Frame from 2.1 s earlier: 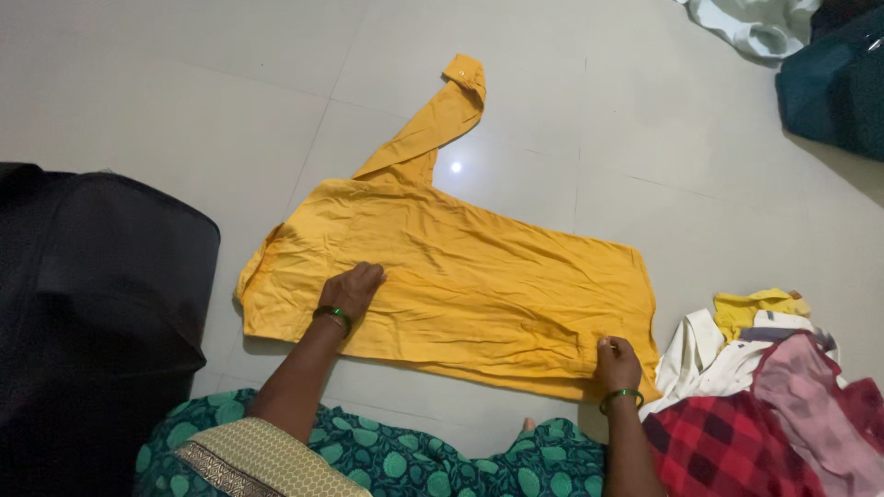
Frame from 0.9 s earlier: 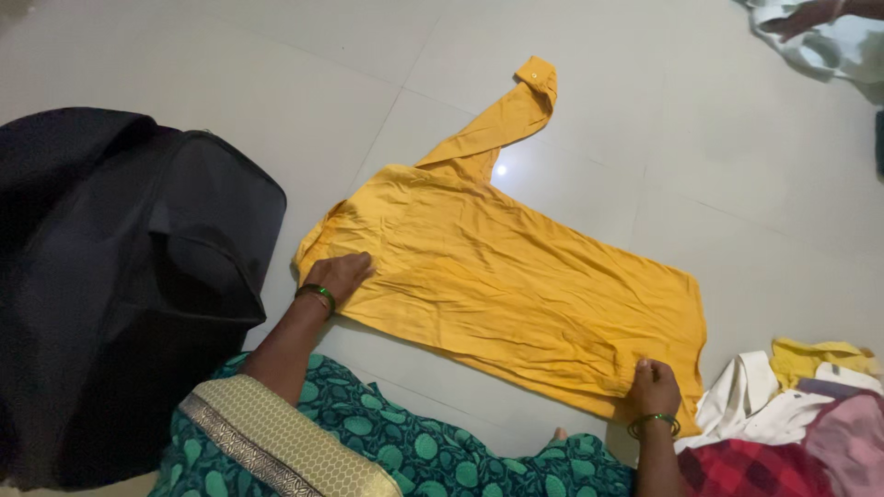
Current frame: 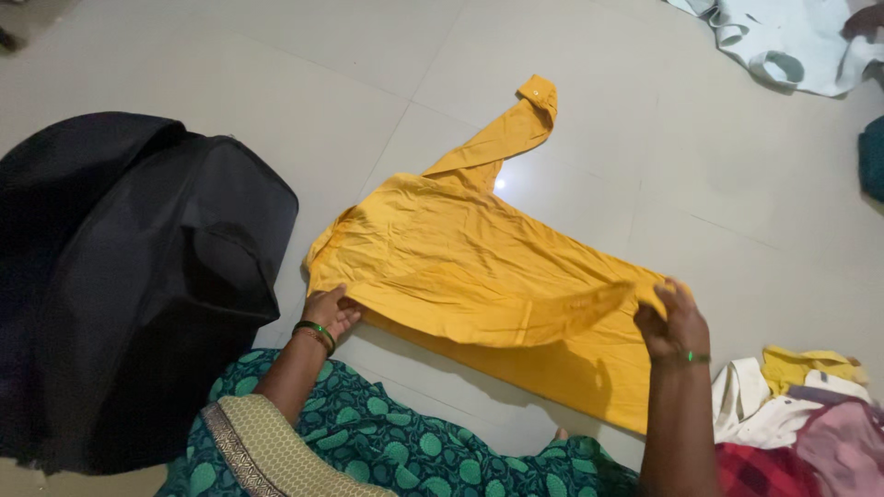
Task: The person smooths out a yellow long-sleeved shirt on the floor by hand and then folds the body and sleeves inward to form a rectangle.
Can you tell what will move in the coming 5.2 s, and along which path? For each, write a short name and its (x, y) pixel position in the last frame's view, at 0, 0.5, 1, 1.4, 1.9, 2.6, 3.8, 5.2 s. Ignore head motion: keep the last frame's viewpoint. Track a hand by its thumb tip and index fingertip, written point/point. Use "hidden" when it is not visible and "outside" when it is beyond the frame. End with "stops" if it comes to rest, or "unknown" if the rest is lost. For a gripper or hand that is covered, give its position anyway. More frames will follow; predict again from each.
left hand: (344, 284)/(348, 290) (348, 269)/(324, 272) (343, 300)/(312, 282) (339, 311)/(298, 274) (339, 309)/(293, 275) (432, 311)/(447, 283) (416, 306)/(430, 269) (396, 282)/(407, 255)
right hand: (662, 285)/(666, 278) (652, 165)/(680, 156) (659, 338)/(672, 304) (626, 366)/(639, 346) (623, 361)/(637, 350) (560, 351)/(579, 322) (461, 323)/(478, 280) (511, 337)/(534, 296)

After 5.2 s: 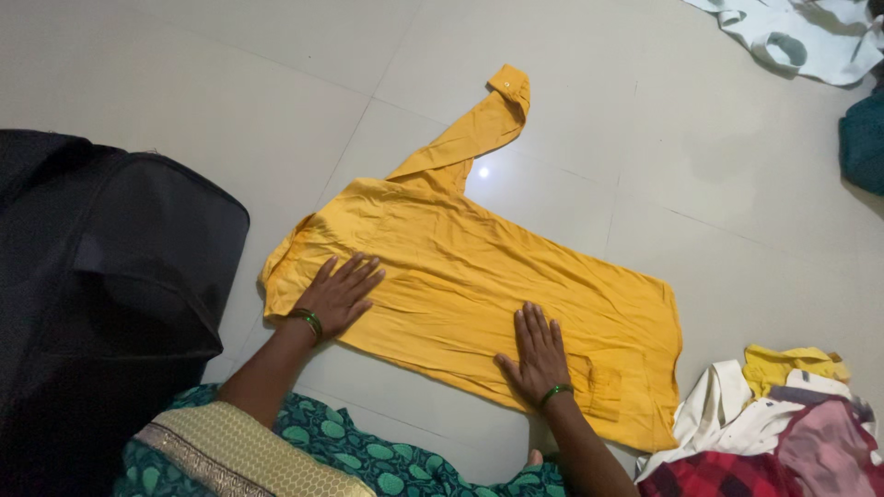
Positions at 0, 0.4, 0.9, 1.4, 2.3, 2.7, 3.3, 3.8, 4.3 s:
yellow long-sleeved shirt: (467, 297) (467, 298) (462, 300) (460, 295) (459, 300) (461, 304) (462, 309) (456, 308) (454, 312)
left hand: (371, 304)/(382, 271) (427, 333)/(441, 303) (409, 332)/(420, 290) (403, 334)/(416, 290) (403, 338)/(417, 292) (400, 343)/(412, 299) stops
right hand: (498, 355)/(521, 311) (500, 358)/(522, 314) (499, 359)/(522, 312) (404, 356)/(416, 305) (431, 304)/(429, 269) (476, 245)/(480, 215) (425, 244)/(425, 211) (402, 254)/(398, 223) (489, 255)/(491, 227)

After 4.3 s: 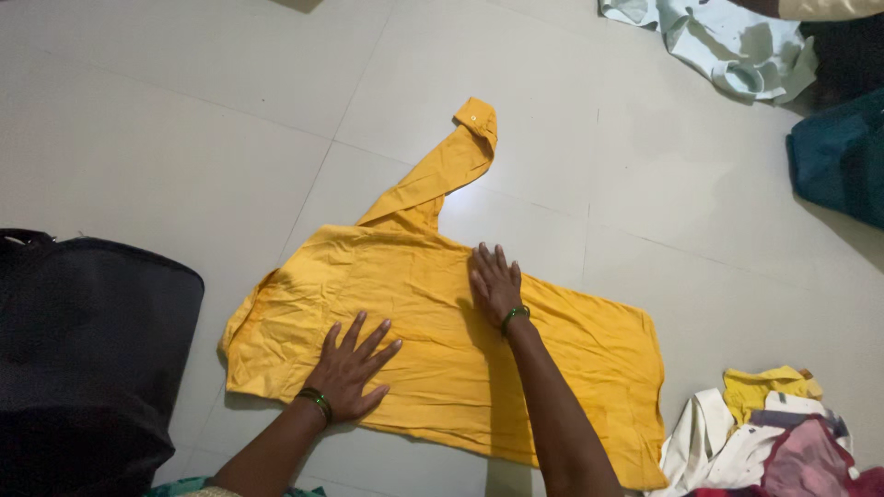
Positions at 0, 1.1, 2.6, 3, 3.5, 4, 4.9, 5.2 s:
yellow long-sleeved shirt: (439, 345) (441, 336) (442, 341) (463, 358) (469, 365) (458, 363) (455, 374) (454, 373)
left hand: (385, 389)/(398, 338) (389, 379)/(401, 332) (387, 202)/(384, 197) (329, 299)/(338, 288) (315, 299)/(310, 294) (307, 263)/(299, 251) (292, 271)/(274, 286) (287, 268)/(276, 282)
right hand: (470, 281)/(470, 253) (585, 316)/(605, 291) (616, 317)/(620, 306) (638, 408)/(631, 396) (586, 406)/(612, 374) (573, 405)/(603, 371) (680, 371)/(685, 388) (674, 367)/(679, 388)

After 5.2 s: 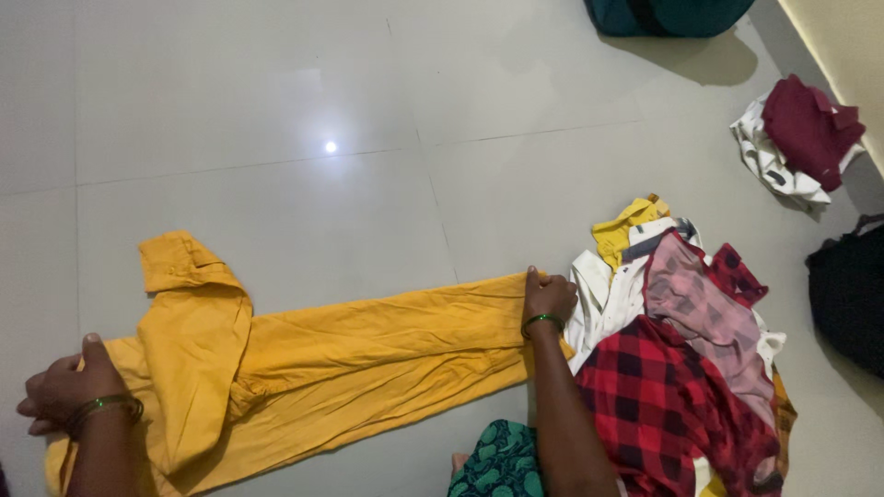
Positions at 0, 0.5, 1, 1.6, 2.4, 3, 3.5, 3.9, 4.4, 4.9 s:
left hand: (94, 348)/(90, 368) (92, 342)/(87, 360) (133, 319)/(81, 310) (189, 279)/(190, 273) (157, 343)/(162, 335) (178, 344)/(147, 317) (222, 335)/(189, 308) (217, 331)/(175, 304) (149, 342)/(114, 314) (149, 342)/(118, 311)
right hand: (531, 270)/(543, 285) (535, 268)/(545, 273) (529, 272)/(549, 265) (458, 307)/(470, 288) (374, 298)/(378, 283) (368, 316)/(379, 274) (463, 292)/(484, 261) (464, 293)/(484, 264) (466, 296)/(485, 264) (230, 361)/(216, 330)

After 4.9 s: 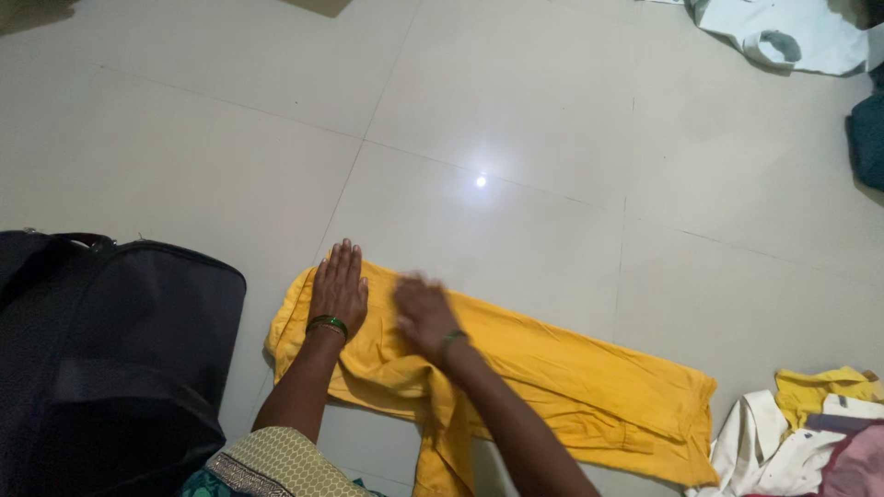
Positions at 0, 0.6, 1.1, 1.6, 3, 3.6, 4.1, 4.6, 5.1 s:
yellow long-sleeved shirt: (490, 366) (469, 366) (472, 357) (474, 355) (484, 364) stops
left hand: (364, 279)/(354, 246) (359, 279)/(352, 245) (358, 276)/(351, 242) (361, 276)/(354, 241) (470, 300)/(438, 269) (382, 263)/(354, 235) stops
right hand: (407, 321)/(404, 291) (450, 333)/(465, 292) (534, 340)/(563, 309) (621, 352)/(657, 334) (644, 364)/(684, 350) (648, 371)/(687, 356) (632, 349)/(666, 339) (445, 327)/(468, 287) (652, 364)/(690, 351)

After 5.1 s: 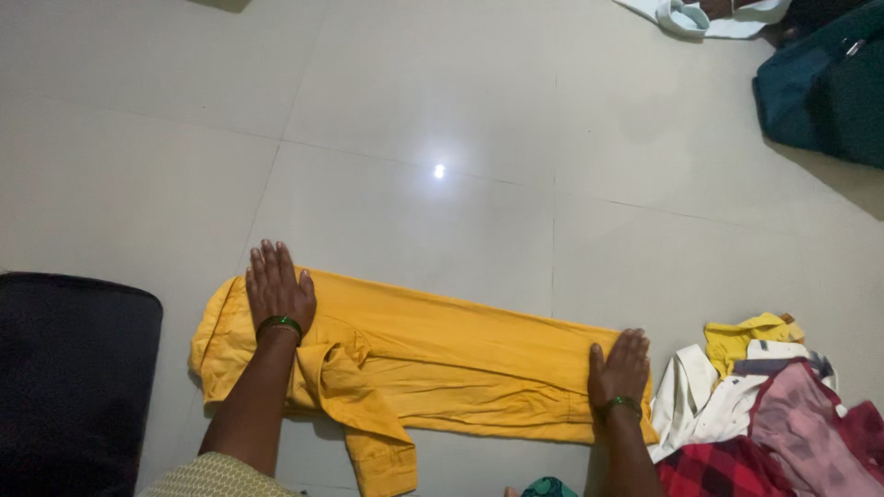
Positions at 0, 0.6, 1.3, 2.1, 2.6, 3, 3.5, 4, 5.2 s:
yellow long-sleeved shirt: (421, 359) (431, 368) (428, 372) (439, 367) (440, 351) (428, 360) (433, 358) (403, 370) (425, 355)
left hand: (305, 271)/(277, 242) (375, 294)/(364, 256) (302, 289)/(273, 260) (282, 359)/(278, 334) (304, 371)/(313, 328) (307, 378)/(321, 352) (350, 394)/(359, 369) (448, 441)/(450, 423) (293, 331)/(311, 312)
right hand: (592, 345)/(627, 328) (594, 348)/(630, 331) (591, 348)/(627, 330) (421, 456)/(447, 429) (459, 421)/(462, 414) (584, 424)/(586, 391) (566, 437)/(565, 406) (485, 443)/(489, 416) outside

